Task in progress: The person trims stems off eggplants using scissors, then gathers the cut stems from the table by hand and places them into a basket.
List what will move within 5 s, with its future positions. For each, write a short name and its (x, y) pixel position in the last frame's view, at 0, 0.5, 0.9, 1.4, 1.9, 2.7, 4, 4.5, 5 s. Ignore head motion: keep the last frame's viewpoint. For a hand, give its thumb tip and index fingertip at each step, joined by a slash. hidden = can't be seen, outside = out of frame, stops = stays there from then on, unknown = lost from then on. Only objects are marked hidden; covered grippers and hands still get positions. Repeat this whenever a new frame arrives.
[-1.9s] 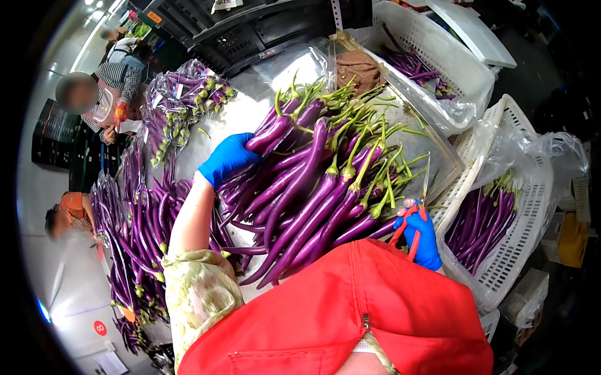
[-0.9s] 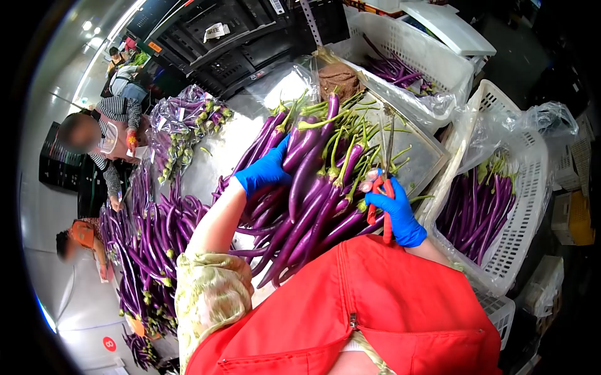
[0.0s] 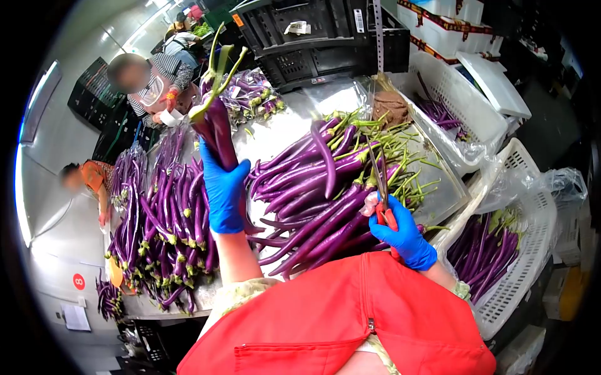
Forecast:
red-handled scissors: (384, 202) (380, 190) (395, 197) (405, 186) (402, 188) (397, 203) (372, 209) (350, 197) (388, 202)
bunch of purple eggplants: (222, 145) (324, 175) (337, 180) hidden hidden hidden (337, 225) (323, 210) (310, 220)
left hand: (246, 163)/(213, 130) (333, 222)/(325, 162) (336, 224)/(338, 172) unknown
right hand: (372, 226)/(368, 199) (368, 213)/(371, 184) (389, 197)/(398, 175) (405, 206)/(418, 188) (400, 206)/(411, 191) (390, 230)/(400, 221) (359, 230)/(357, 216) (343, 215)/(343, 201) (390, 224)/(384, 202)

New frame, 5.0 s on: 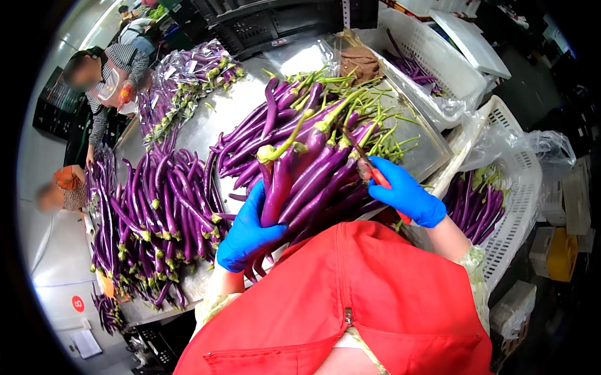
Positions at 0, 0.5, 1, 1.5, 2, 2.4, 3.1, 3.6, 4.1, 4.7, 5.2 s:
red-handled scissors: (366, 162) (372, 165) (358, 165) (352, 165) (386, 139) (367, 138) (417, 149) (428, 200) (427, 196) (421, 192) (421, 194)
bunch of purple eggplants: (280, 192) (298, 194) (296, 186) (313, 195) (221, 191) (80, 233) hidden hidden hidden hidden hidden
left hand: (288, 229)/(274, 177) (300, 234)/(292, 179) (301, 222)/(290, 171) (313, 227)/(309, 177) (235, 222)/(214, 174) (67, 238)/(69, 239) (132, 151)/(136, 137) (319, 96)/(314, 84) (318, 104)/(314, 91) (313, 108)/(311, 93) (306, 113)/(304, 96)
right hand: (371, 186)/(362, 163) (372, 183)/(370, 169) (366, 184)/(361, 158) (364, 176)/(357, 151) (381, 158)/(377, 132) (361, 157)/(354, 135) (398, 165)/(402, 146) (415, 210)/(421, 211) (410, 210)/(415, 202) (405, 205)/(410, 197) (405, 207)/(412, 205)

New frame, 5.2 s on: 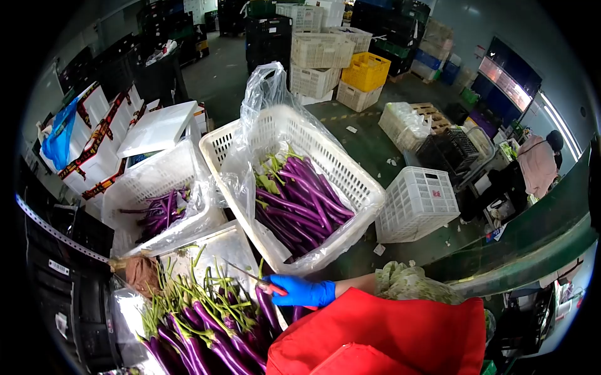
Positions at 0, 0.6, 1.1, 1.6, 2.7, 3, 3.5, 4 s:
red-handled scissors: (263, 282) (244, 312) (214, 338) (221, 331) (227, 355) (221, 355) (220, 348) (209, 342)
left hand: (179, 349)/(164, 343) outside outside outside outside outside outside outside
right hand: (273, 300)/(272, 293) (265, 329)/(240, 320) (229, 341)/(206, 332) (243, 337)/(229, 335) (253, 358)/(237, 359) (238, 358)/(217, 353) (230, 351)/(226, 347) (221, 343)/(213, 336)

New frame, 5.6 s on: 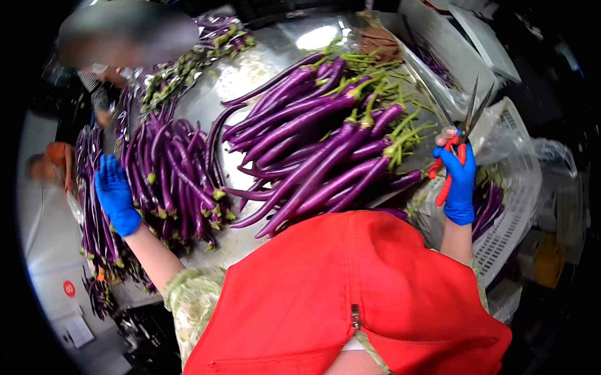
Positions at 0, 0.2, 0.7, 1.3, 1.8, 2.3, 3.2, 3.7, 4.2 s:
red-handled scissors: (462, 139) (444, 167) (442, 155) (422, 172) (436, 166) (421, 151) (415, 168) (417, 166) (404, 164)
bunch of purple eggplants: (310, 173) (310, 173) (316, 164) (320, 173) (338, 145) (313, 142) (318, 164) (320, 180) (323, 183)
left hand: (103, 173)/(107, 158) (237, 161)/(236, 136) (351, 181)/(333, 130) (366, 179)/(349, 133) (351, 157)/(349, 118) (323, 167)/(324, 114) (326, 186)/(339, 140) (330, 201)/(350, 151) (332, 204)/(356, 156)
right hand: (442, 151)/(448, 133) (440, 158)/(442, 142) (430, 162)/(429, 151) (418, 168)/(420, 154) (423, 177)/(425, 164) (417, 174)/(420, 150) (416, 185)/(412, 158) (425, 180)/(417, 160) (411, 176)/(408, 169)

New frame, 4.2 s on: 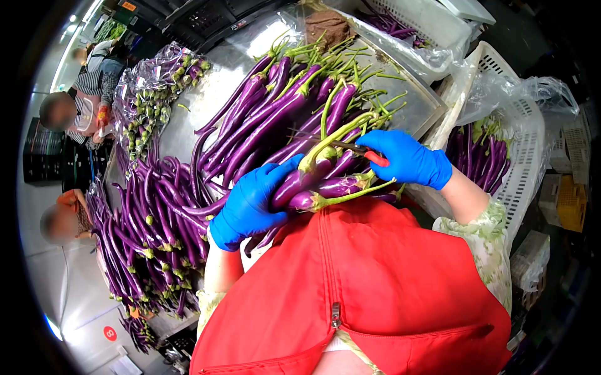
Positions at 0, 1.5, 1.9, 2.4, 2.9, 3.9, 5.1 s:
red-handled scissors: (362, 151) (372, 161) (355, 153) (346, 162) (347, 156) (371, 126) (378, 143)
bunch of purple eggplants: (293, 187) (287, 158) (303, 167) (262, 144) (258, 143) (258, 144) (226, 122)
left hand: (288, 213)/(299, 159) (289, 176)/(280, 124) (298, 183)/(297, 132) (272, 161)/(250, 117) (269, 160)/(250, 120) (276, 160)/(264, 118) (213, 127)/(239, 100)
right hand: (373, 162)/(368, 155) (386, 182)/(389, 175) (367, 171)/(367, 163) (355, 191)/(347, 180) (353, 186)/(344, 174) (360, 149)/(360, 136) (375, 133)/(367, 126)

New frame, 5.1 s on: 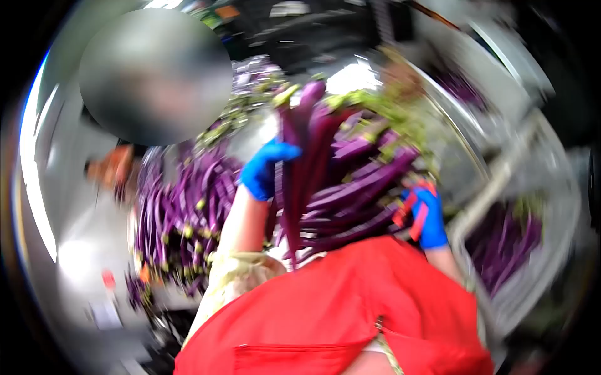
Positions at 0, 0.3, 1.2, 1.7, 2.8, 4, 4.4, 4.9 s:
red-handled scissors: (420, 199) (421, 190) (418, 192) (446, 202) (424, 193) (435, 217) (438, 216) (432, 207)
bunch of purple eggplants: (300, 150) (182, 151) hidden hidden hidden hidden hidden hidden
bunch of purple eggplants: (352, 169) (352, 169) (352, 169) (352, 169) (329, 161) (356, 189) (346, 190) (342, 194)
left hand: (290, 152)/(314, 135) (156, 140)/(169, 124) (153, 216)/(149, 209) (326, 177)/(319, 134) (324, 179)/(329, 147) (343, 197)/(347, 175) (337, 199)/(341, 174) (332, 206)/(339, 178)
right hand: (419, 190)/(414, 182) (423, 189)/(418, 182) (418, 187)/(416, 180) (435, 206)/(434, 196) (417, 214)/(418, 196) (434, 233)/(435, 229) (438, 239)/(433, 228) (435, 226)/(429, 214)

